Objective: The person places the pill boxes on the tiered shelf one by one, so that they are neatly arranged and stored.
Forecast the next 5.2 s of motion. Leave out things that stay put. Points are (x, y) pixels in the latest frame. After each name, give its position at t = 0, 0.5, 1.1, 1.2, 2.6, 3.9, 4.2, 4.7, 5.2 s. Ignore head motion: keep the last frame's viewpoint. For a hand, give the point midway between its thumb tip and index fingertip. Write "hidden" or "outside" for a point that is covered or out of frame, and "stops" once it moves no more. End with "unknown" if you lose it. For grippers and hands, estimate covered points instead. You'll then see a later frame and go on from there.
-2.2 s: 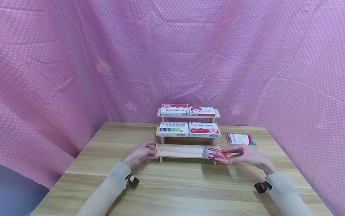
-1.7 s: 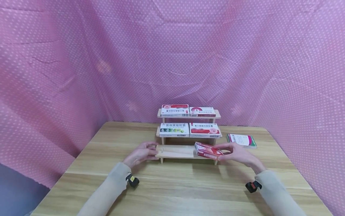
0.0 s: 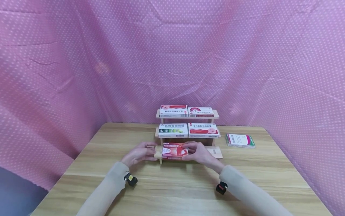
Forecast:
right hand: (179, 151) (175, 152) (175, 150) (175, 150) (214, 151) (238, 141) (239, 141) (239, 144) (240, 148)

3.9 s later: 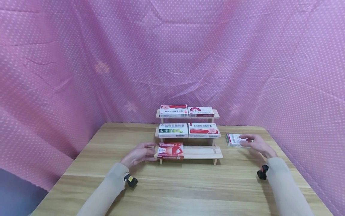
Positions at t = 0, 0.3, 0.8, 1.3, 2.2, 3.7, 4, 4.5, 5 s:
white pill box with magenta and green end: (240, 140) (241, 140) (240, 139) (238, 143) (236, 147) (217, 151) (212, 150) (206, 149) (203, 151)
right hand: (237, 140) (238, 141) (239, 143) (239, 147) (242, 151) (225, 154) (219, 153) (212, 152) (210, 153)

